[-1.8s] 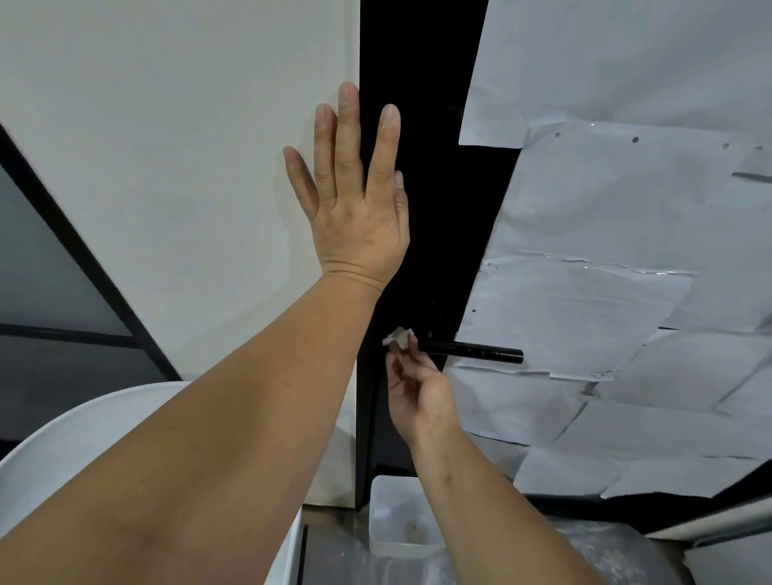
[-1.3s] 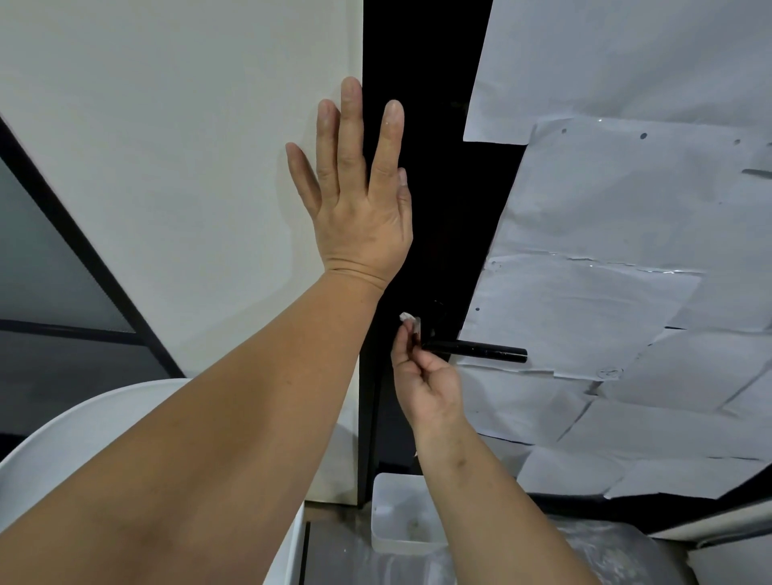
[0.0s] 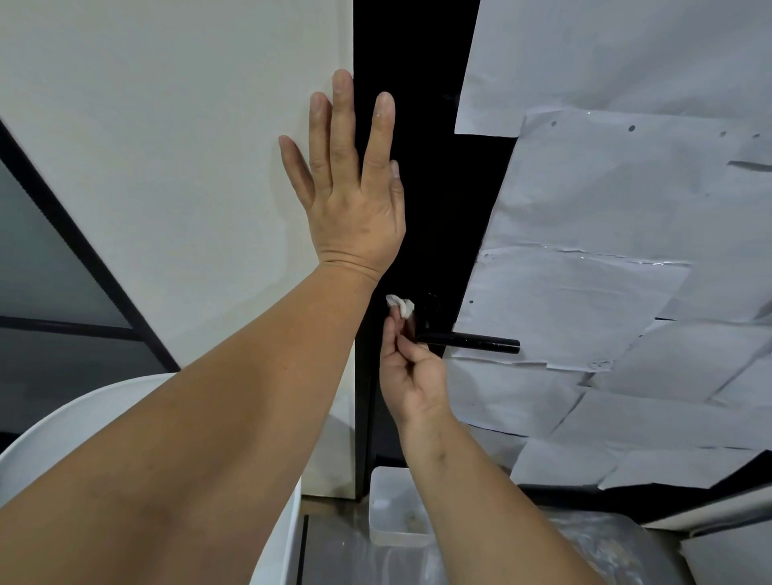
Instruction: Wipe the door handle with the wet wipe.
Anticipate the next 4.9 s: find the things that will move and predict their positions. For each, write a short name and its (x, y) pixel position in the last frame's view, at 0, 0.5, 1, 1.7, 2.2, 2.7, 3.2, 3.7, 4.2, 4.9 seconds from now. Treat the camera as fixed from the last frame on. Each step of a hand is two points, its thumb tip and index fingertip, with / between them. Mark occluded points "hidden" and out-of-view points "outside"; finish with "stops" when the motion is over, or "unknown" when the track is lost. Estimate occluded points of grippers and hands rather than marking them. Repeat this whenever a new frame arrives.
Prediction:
crumpled white wet wipe: (401, 305) (423, 380) (463, 366) (521, 347) (493, 347) (371, 340) (429, 337) (421, 318) (425, 351) (472, 358)
right hand: (394, 339)/(399, 312) (431, 380)/(430, 369) (476, 366)/(462, 331) (531, 348)/(520, 333) (496, 355)/(503, 348) (384, 344)/(380, 331) (449, 359)/(433, 335) (437, 312)/(421, 310) (455, 356)/(429, 347) (504, 370)/(482, 347)

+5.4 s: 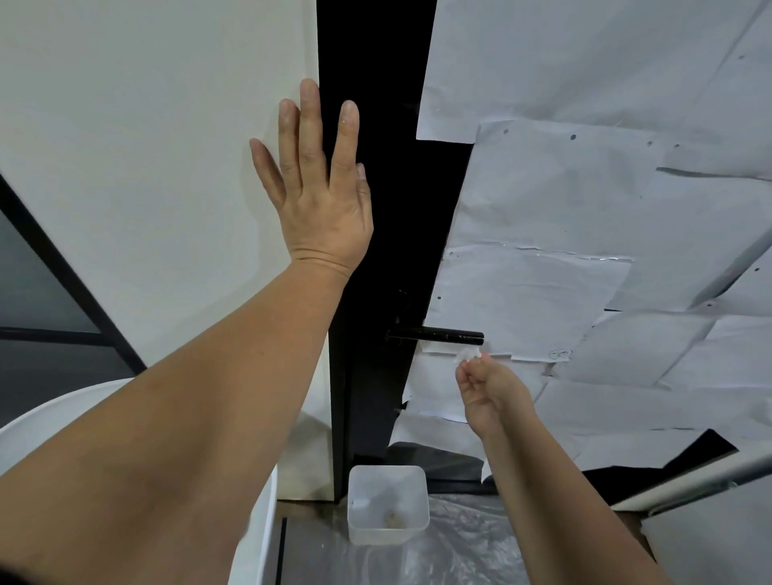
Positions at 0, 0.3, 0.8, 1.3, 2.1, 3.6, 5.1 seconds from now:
crumpled white wet wipe: (470, 353) (456, 337) (379, 342) (388, 408) (365, 340) (443, 376) hidden
left hand: (344, 161)/(334, 107) (345, 160)/(336, 107) (344, 161)/(335, 108) (345, 160)/(336, 106) (346, 161)/(334, 110) (347, 291)/(328, 228) (339, 280)/(316, 246)
right hand: (465, 364)/(469, 350) (443, 350)/(452, 339) (392, 343)/(380, 331) (403, 401)/(387, 397) (379, 361)/(373, 335) (445, 377)/(436, 365) (414, 476)/(399, 461)

